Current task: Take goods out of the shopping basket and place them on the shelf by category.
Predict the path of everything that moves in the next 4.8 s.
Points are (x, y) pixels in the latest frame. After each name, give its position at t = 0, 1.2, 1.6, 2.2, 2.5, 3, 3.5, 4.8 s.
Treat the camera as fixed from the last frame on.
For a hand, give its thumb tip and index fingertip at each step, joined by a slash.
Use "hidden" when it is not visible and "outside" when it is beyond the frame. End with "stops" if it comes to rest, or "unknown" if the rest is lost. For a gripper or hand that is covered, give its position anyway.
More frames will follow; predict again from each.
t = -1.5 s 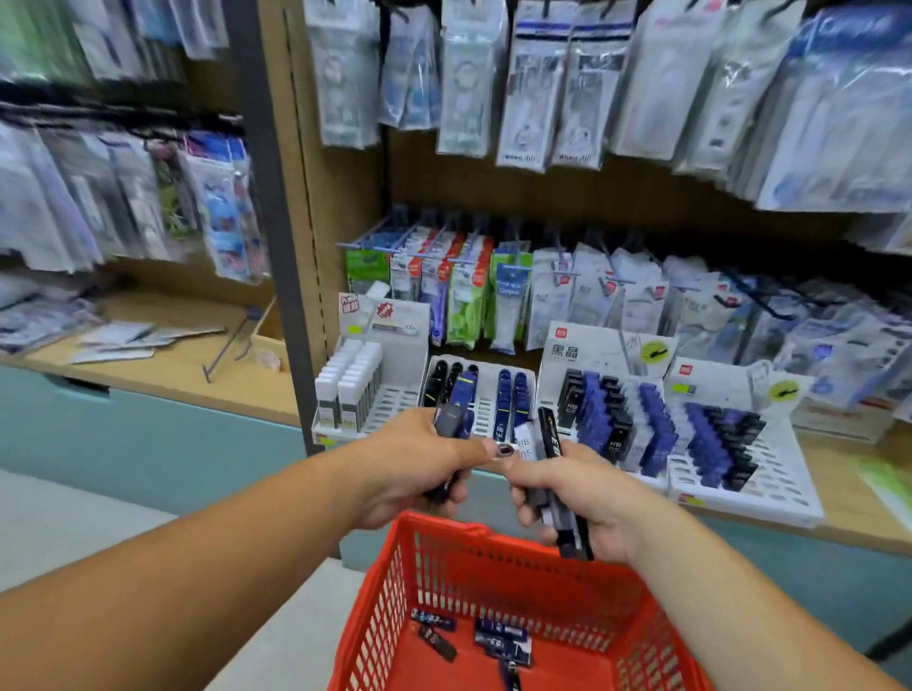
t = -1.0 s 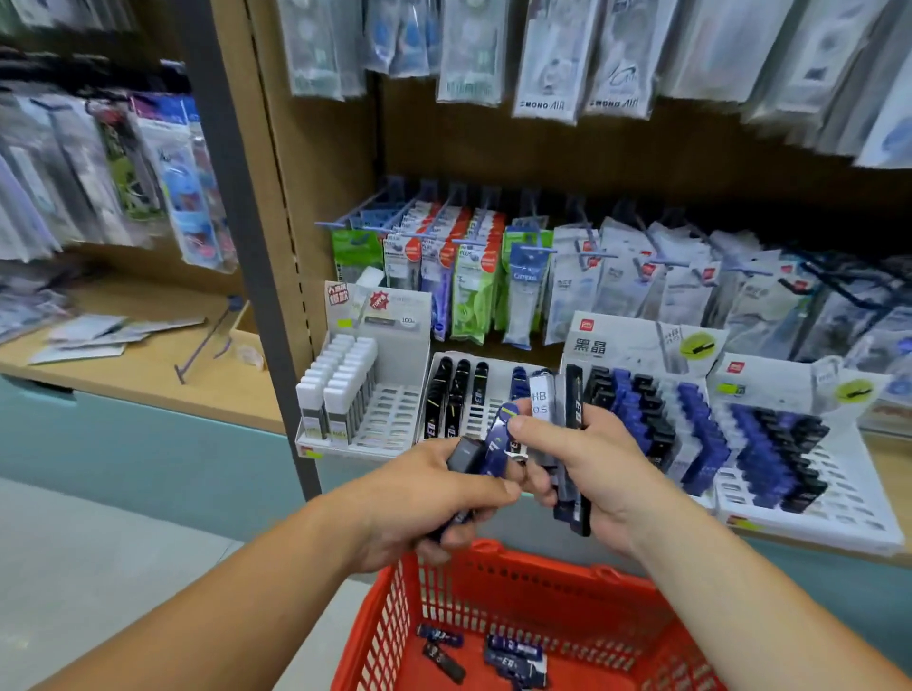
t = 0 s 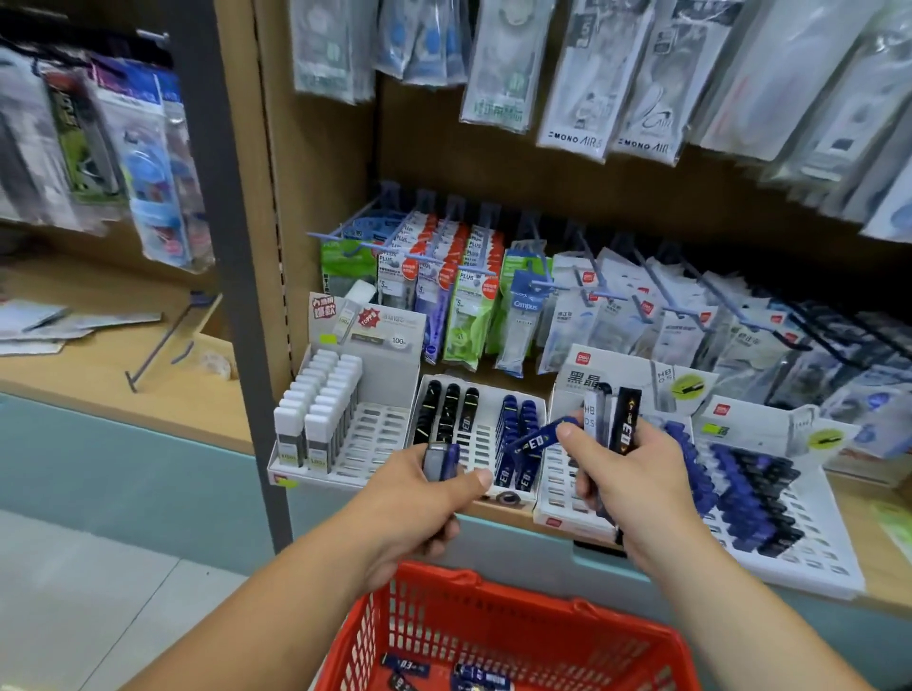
navy rounded pencil lead case: (542, 439) (490, 412) (489, 410) (489, 413) hidden hidden hidden hidden
navy rounded pencil lead case: (450, 462) (456, 445) (462, 437) (467, 437) (466, 435) (478, 412) (492, 410) hidden
black rounded pencil lead case: hidden (434, 427) (444, 428) (449, 433) (447, 438) (427, 407) (439, 427) (460, 423)
black rounded pencil lead case: (624, 426) (512, 381) (515, 384) (502, 385) (506, 385) (549, 371) (532, 370) (516, 362)
translucent white HB lead case: (593, 416) hidden hidden hidden hidden (523, 375) (519, 373) (492, 370)
black HB lead case: (435, 463) (421, 455) (423, 453) (423, 455) (420, 454) (415, 438) (423, 455) (400, 442)
left hand: (495, 469)/(465, 476) (472, 462)/(462, 464) (471, 456)/(466, 470) (470, 458)/(465, 465) (463, 457)/(461, 456) (459, 424)/(462, 436) (455, 462)/(443, 453) (438, 434)/(441, 426)
right hand: (565, 426)/(571, 425) (494, 398)/(496, 385) (497, 395)/(497, 380) (491, 404)/(490, 398) (492, 406)/(495, 404) (499, 405)/(493, 389) (504, 388)/(511, 378) (477, 395)/(479, 388)

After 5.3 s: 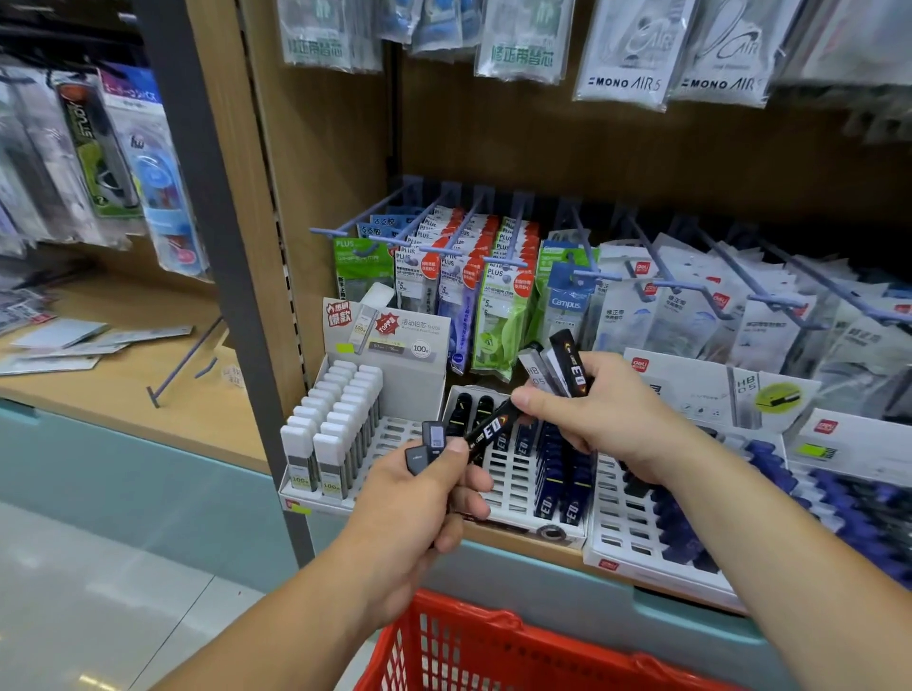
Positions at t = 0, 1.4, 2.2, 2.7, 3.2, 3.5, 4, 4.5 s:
black rounded pencil lead case: hidden hidden hidden hidden hidden (519, 511) (511, 483) (506, 466)
black rounded pencil lead case: (571, 366) (516, 401) (585, 370) (586, 435) (585, 472) (584, 470) (584, 454) (574, 434)
translucent white HB lead case: (539, 373) hidden (549, 380) (552, 449) (564, 487) (564, 482) (564, 460) (558, 444)
black HB lead case: (418, 462) (415, 507) (448, 515) (426, 532) (444, 485) (421, 472) (438, 526) (434, 470)
left hand: (462, 442)/(471, 466) (429, 429)/(474, 471) (437, 413)/(509, 481) (463, 517)/(467, 519) (513, 472)/(506, 498) (510, 467)/(471, 489) (485, 472)/(490, 477) (514, 463)/(489, 475)
right hand: (516, 392)/(532, 400) (497, 425)/(505, 413) (526, 416)/(525, 410) (529, 507)/(557, 491) (536, 529)/(554, 539) (539, 524)/(551, 527) (539, 510)/(543, 495) (527, 486)/(531, 468)

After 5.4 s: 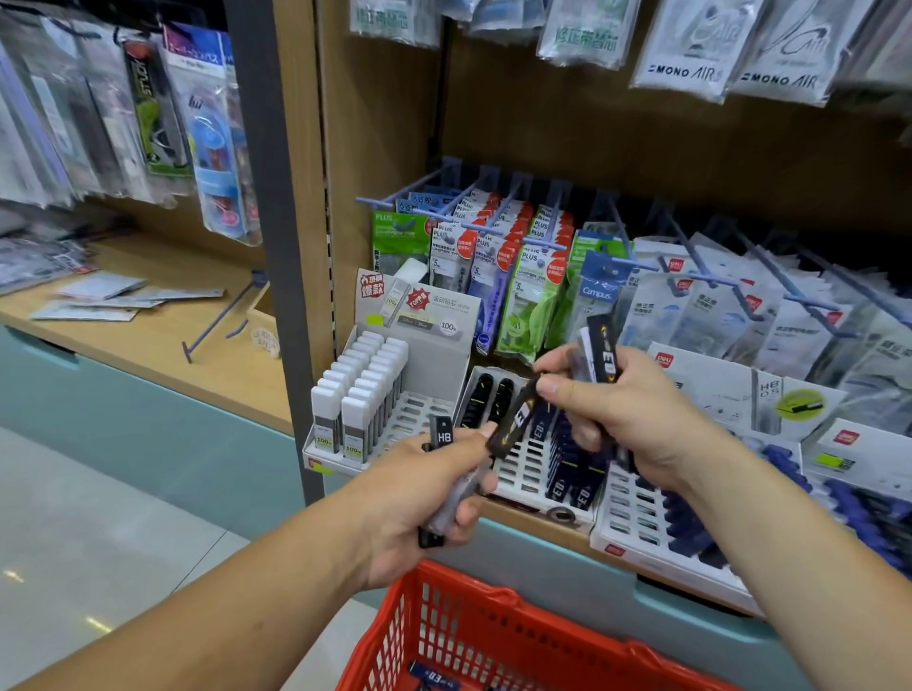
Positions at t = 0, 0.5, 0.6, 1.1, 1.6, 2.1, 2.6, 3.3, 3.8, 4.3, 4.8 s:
black rounded pencil lead case: (514, 420) (519, 419) (518, 419) (518, 425) (532, 407) hidden hidden hidden hidden hidden hidden
black rounded pencil lead case: (604, 355) (551, 370) (549, 374) (542, 388) (629, 372) (635, 385) (652, 384) (612, 397) (545, 420) (520, 425) (520, 431)
black rounded pencil lead case: hidden hidden hidden hidden (586, 455) (585, 458) (584, 460) (509, 446) (480, 446) stops
translucent white HB lead case: hidden hidden hidden hidden (579, 414) (575, 433) (581, 422) (510, 401) (482, 403) stops
blue HB lead case: hidden hidden hidden hidden hidden hidden (560, 417) (482, 405) (453, 406) stops
translucent white HB lead case: hidden hidden hidden hidden hidden hidden (529, 419) (457, 406) (429, 406) stops
black HB lead case: (439, 456) (418, 520) (415, 521) hidden hidden hidden hidden (433, 432) (404, 435) stops
left hand: (503, 435)/(503, 447) (493, 433)/(481, 479) (496, 439)/(470, 480) (508, 457)/(462, 486) (559, 443)/(553, 461) (599, 466)/(586, 495) (559, 447)/(545, 473) (487, 432)/(478, 448) (459, 432)/(451, 449) stops
right hand: (540, 390)/(540, 376) (522, 398)/(532, 387) (522, 399)/(530, 387) (526, 411)/(530, 417) (565, 349)/(563, 384) (566, 367)/(550, 397) (592, 348)/(553, 379) (599, 386)/(596, 406) (533, 417)/(550, 409) (518, 419)/(534, 405) (523, 420)/(538, 420)

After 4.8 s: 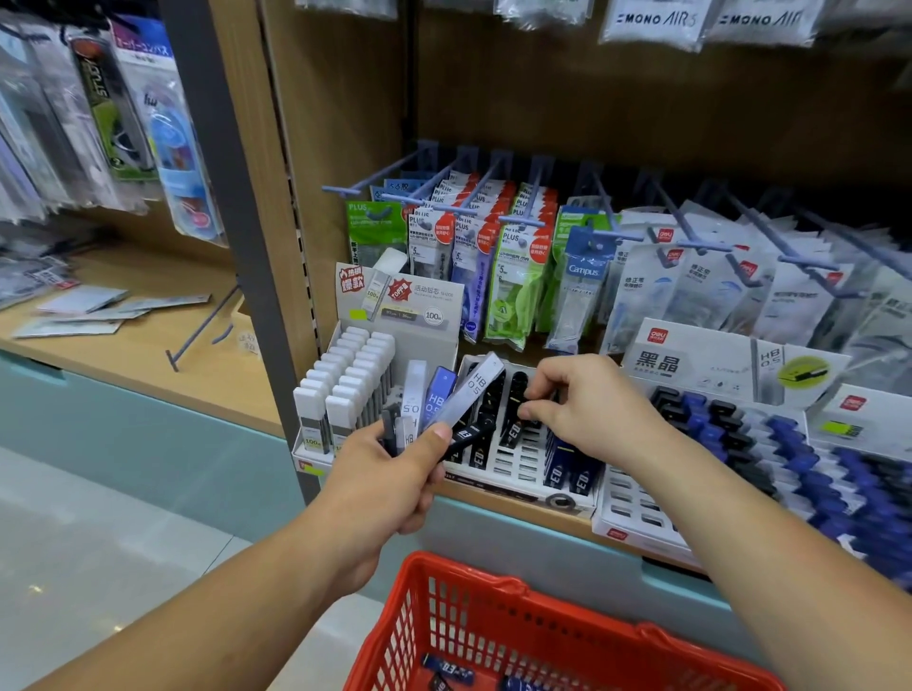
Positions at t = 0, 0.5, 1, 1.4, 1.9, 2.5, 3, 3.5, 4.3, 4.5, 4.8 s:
black rounded pencil lead case: (466, 436) (486, 432) (489, 429) (512, 417) (514, 435) (510, 431) stops
translucent white HB lead case: (469, 393) (483, 392) (482, 389) (478, 379) (483, 396) (471, 397) (477, 399) (496, 399) (482, 410) (479, 409) (480, 416)
blue HB lead case: (437, 399) (453, 399) (453, 395) (450, 387) (456, 400) (444, 400) (446, 402) (466, 402) (452, 413) stops
translucent white HB lead case: (412, 399) (428, 398) (427, 397) (425, 389) (432, 400) (419, 402) (422, 404) (440, 403) (431, 411) stops
black HB lead case: (389, 432) (404, 433) (404, 431) (405, 424) (406, 436) (394, 437) (396, 433) (413, 433) (408, 441) stops
left hand: (444, 424)/(440, 439) (463, 424)/(449, 440) (461, 422)/(455, 437) (460, 412)/(460, 418) (459, 426)/(457, 433) (448, 428)/(447, 428) (454, 430)/(448, 439) (470, 431)/(465, 437) (459, 436)/(455, 438) stops
right hand: (516, 408)/(531, 406) (523, 402)/(521, 399) (508, 399)/(509, 408) (538, 391)/(544, 382) (510, 420)/(528, 412) (516, 416)/(518, 412) (521, 418)/(508, 393) (522, 407)/(517, 395) (526, 394)/(516, 390) (530, 399)/(517, 394) (515, 409)/(520, 395)

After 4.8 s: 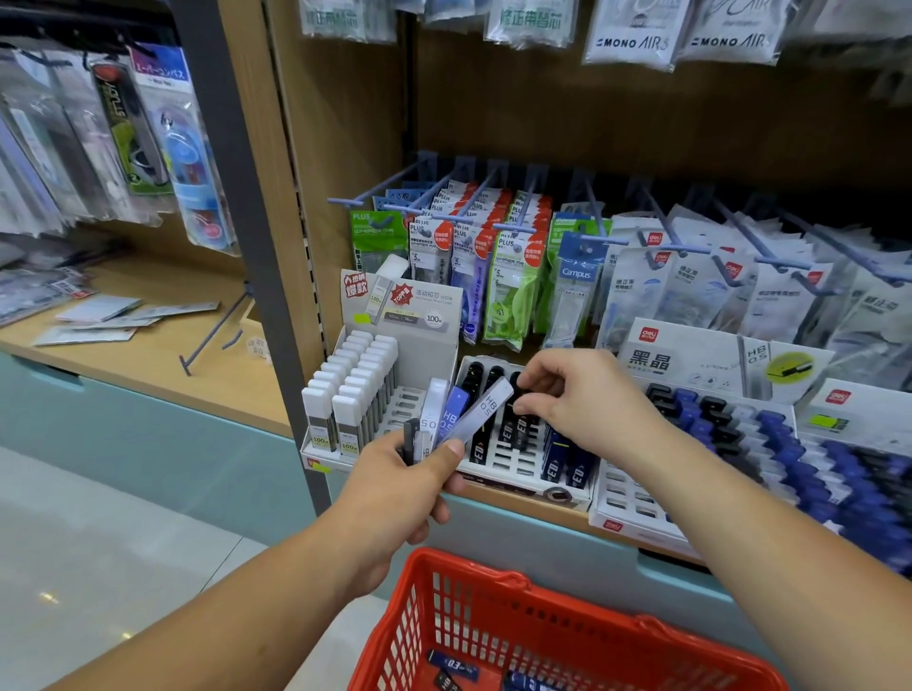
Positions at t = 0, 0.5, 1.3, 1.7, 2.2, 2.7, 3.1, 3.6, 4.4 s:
translucent white HB lead case: (479, 413) (473, 411) (515, 424) (725, 417) (687, 388) (627, 396) (629, 401) stops
blue HB lead case: (452, 415) (445, 413) (491, 417) (589, 456) (558, 420) (576, 412) (569, 413) (633, 419) (668, 482)
translucent white HB lead case: (432, 413) (425, 412) (468, 411) (561, 449) (541, 417) (546, 408) (539, 408) (602, 411) (599, 438)
black HB lead case: (409, 442) (402, 441) (432, 442) (471, 438) (516, 432) (513, 426) (506, 427) (555, 432) (559, 449)
left hand: (457, 436)/(455, 438) (451, 435)/(450, 438) (496, 449)/(477, 467) (594, 488)/(572, 493) (563, 445)/(557, 453) (561, 426)/(556, 443) (554, 425)/(553, 434) (618, 438)/(612, 448) (613, 461)/(601, 474)
right hand: (513, 406)/(518, 393) (503, 418)/(518, 416) (547, 400)/(541, 381) (780, 392)/(819, 375) (716, 377)/(728, 368) (634, 385)/(645, 377) (633, 378)/(639, 385) (648, 411)/(645, 418) (682, 463)/(683, 458)

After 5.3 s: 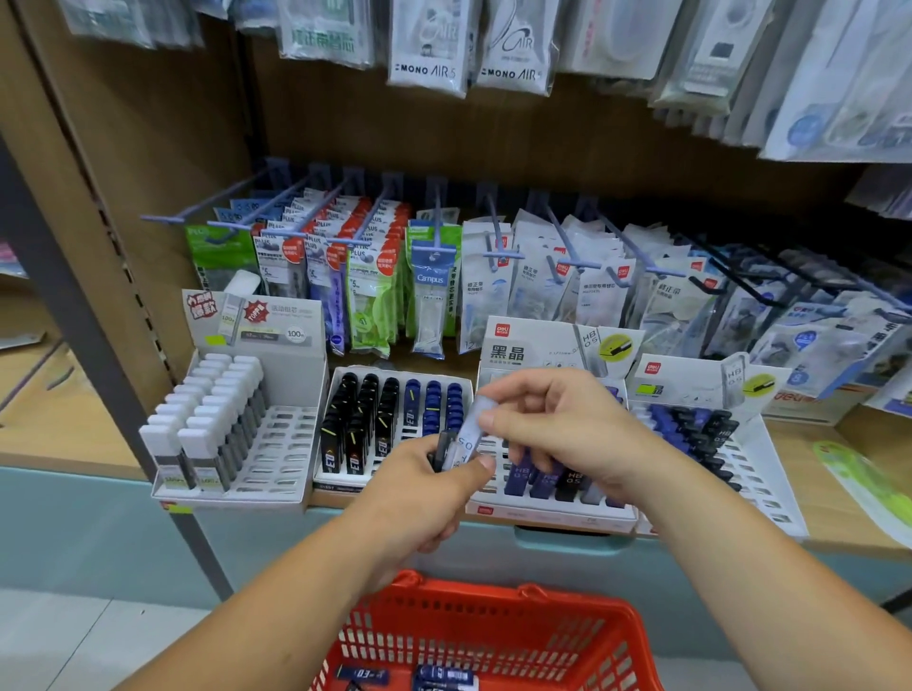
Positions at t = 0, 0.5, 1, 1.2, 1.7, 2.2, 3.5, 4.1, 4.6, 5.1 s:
translucent white HB lead case: (469, 433) (492, 433) (603, 393) (743, 431) (689, 448) (668, 456) hidden hidden hidden hidden
translucent white HB lead case: (427, 435) (422, 425) (493, 494) (583, 499) (653, 482) (654, 480) (668, 468) hidden hidden hidden
black HB lead case: (440, 452) (405, 423) (496, 444) (532, 453) (621, 474) (622, 478) (641, 491) (679, 475) (765, 437) (747, 438)
black HB lead case: hidden hidden hidden hidden (609, 478) (607, 484) (606, 499) (636, 494) (687, 476) (729, 412)
left hand: (489, 455)/(471, 472) (456, 419)/(455, 437) (541, 451)/(519, 458) (607, 462)/(601, 496) (650, 484)/(648, 506) (661, 487)/(647, 506) (656, 493)/(649, 505) (693, 491)/(682, 507) (732, 415)/(721, 442) (732, 410)/(710, 435)
right hand: (488, 419)/(482, 406) (489, 436)/(493, 425) (597, 403)/(581, 396) (721, 414)/(725, 419) (688, 437)/(701, 426) (672, 445)/(676, 441) (678, 460)/(677, 453) (696, 456)/(682, 443) (788, 430)/(798, 421) (767, 434)/(770, 421)

